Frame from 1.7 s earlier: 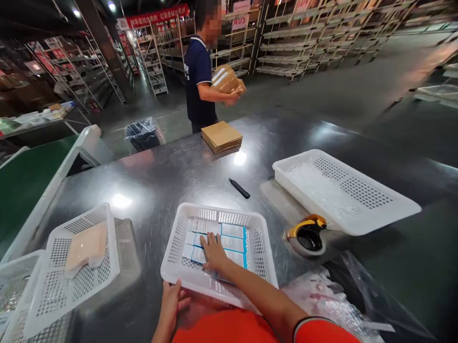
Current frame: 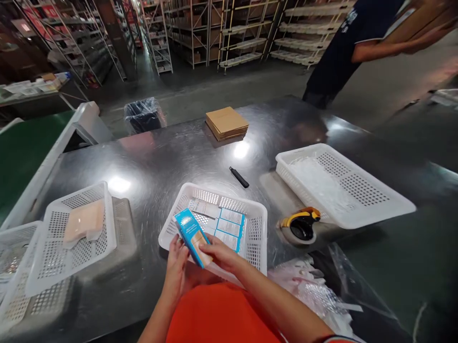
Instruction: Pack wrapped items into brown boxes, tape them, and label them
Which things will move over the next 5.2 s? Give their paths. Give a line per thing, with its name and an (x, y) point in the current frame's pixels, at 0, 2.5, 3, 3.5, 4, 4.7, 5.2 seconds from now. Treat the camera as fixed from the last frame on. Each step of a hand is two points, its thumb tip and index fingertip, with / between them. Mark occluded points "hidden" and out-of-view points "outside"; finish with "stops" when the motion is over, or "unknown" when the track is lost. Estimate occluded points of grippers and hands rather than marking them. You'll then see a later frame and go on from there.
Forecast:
small blue product carton: (194, 238) hidden hidden (236, 297) (215, 237) (125, 271) (95, 298)
long bubble wrap strip: hidden (313, 328) outside outside (303, 320) (197, 263) (175, 256)
right hand: (198, 245)/(190, 236) (317, 340)/(321, 338) outside outside outside (250, 260)/(255, 260) (236, 230)/(235, 227)

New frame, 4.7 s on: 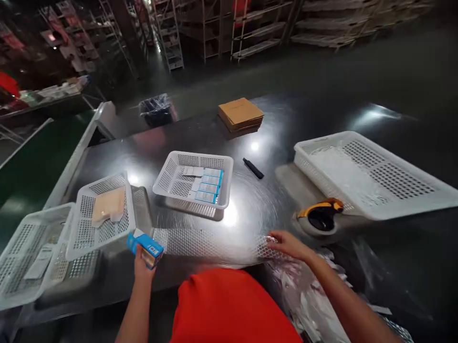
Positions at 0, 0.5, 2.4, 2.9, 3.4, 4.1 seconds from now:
small blue product carton: (146, 248) (122, 267) hidden hidden (191, 244) hidden
long bubble wrap strip: (211, 244) (191, 238) (213, 238) stops
shorter bubble wrap strip: hidden hidden (353, 306) (289, 279) (250, 253) (216, 234)
left hand: (141, 240)/(147, 241) (121, 264)/(127, 267) unknown
right hand: (265, 245)/(270, 246) (250, 219)/(249, 216) (323, 290)/(322, 289) (246, 268)/(240, 269) (228, 268)/(221, 259) (267, 240)/(259, 236)

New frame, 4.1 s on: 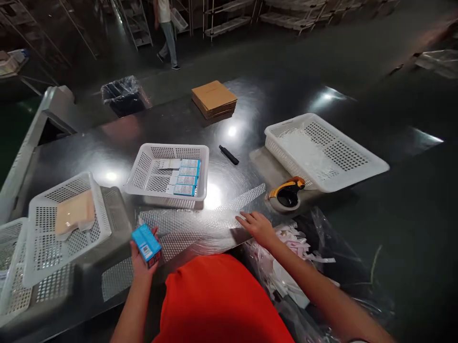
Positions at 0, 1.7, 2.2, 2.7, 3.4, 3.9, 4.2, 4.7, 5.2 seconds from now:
small blue product carton: hidden hidden hidden (116, 283) (134, 263) (132, 264) (130, 263) (129, 269) (129, 268)
shorter bubble wrap strip: (197, 225) (203, 222) (197, 228) (203, 229) (215, 221) (222, 208) (202, 223) (157, 255) (145, 248)
right hand: (243, 223)/(236, 221) (243, 204)/(246, 194) (205, 221)/(203, 216) (192, 227)/(191, 225) (207, 216)/(205, 218) (234, 196)/(234, 199) unknown

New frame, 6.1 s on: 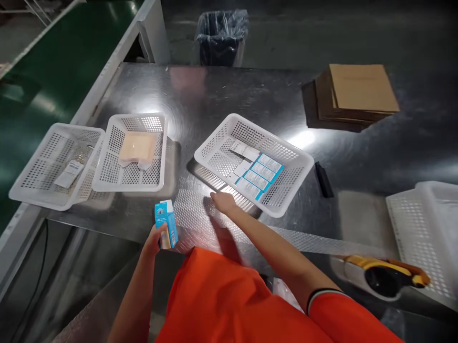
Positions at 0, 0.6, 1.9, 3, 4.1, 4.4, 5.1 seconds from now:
small blue product carton: (166, 224) (173, 212) (171, 208) (178, 221) (175, 228) (182, 225) (199, 223)
shorter bubble wrap strip: (204, 217) (211, 216) (238, 226) (245, 227) (258, 231) (258, 231) (255, 233)
left hand: (167, 223)/(172, 220) (175, 208)/(177, 208) (175, 204)/(177, 205) (182, 222)/(180, 220) (179, 225)/(181, 223) (189, 222)/(182, 221) (184, 216)/(182, 218)
right hand: (213, 199)/(214, 200) (214, 211)/(219, 208) (305, 236)/(307, 236) (229, 239)/(224, 222) (205, 234)/(200, 220) (199, 228)/(198, 223) (199, 230)/(207, 224)

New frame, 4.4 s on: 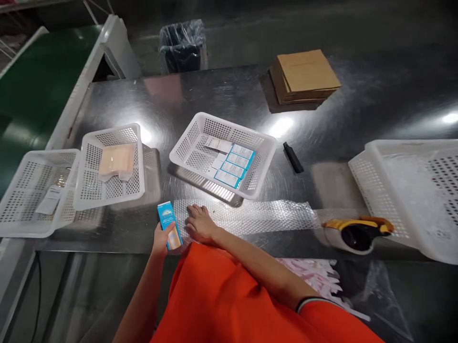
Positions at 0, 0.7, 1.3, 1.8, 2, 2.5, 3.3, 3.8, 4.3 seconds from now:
small blue product carton: (170, 226) (186, 221) (186, 219) (186, 218) (186, 217) (184, 217) (196, 217) (201, 219) (197, 221)
shorter bubble wrap strip: (242, 216) (241, 220) (242, 220) (242, 218) (242, 218) (245, 216) (249, 219) stops
left hand: (175, 222)/(170, 222) (172, 217)/(171, 220) (175, 217)/(173, 221) (176, 217)/(176, 221) (179, 216)/(179, 220) (183, 214)/(180, 214) (197, 213)/(193, 214) (203, 205)/(200, 212) (195, 207)/(191, 209)
right hand: (187, 226)/(186, 222) (186, 227)/(194, 220) (187, 226)/(191, 221) (189, 223)/(192, 212) (189, 225)/(186, 217) (189, 221)/(188, 216) (195, 219)/(195, 217) (194, 221)/(203, 215) (193, 223)/(202, 213)

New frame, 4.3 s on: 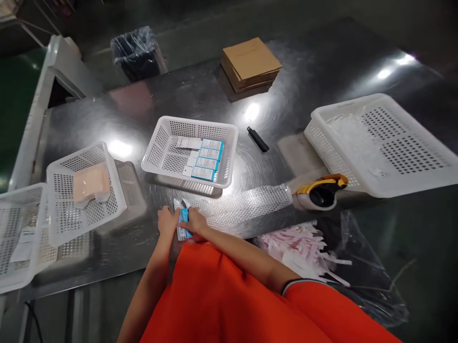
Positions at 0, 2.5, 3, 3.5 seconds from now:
small blue product carton: (184, 222) (205, 202) stops
long bubble wrap strip: (242, 207) hidden (296, 268) hidden
shorter bubble wrap strip: (235, 208) hidden (296, 268) hidden

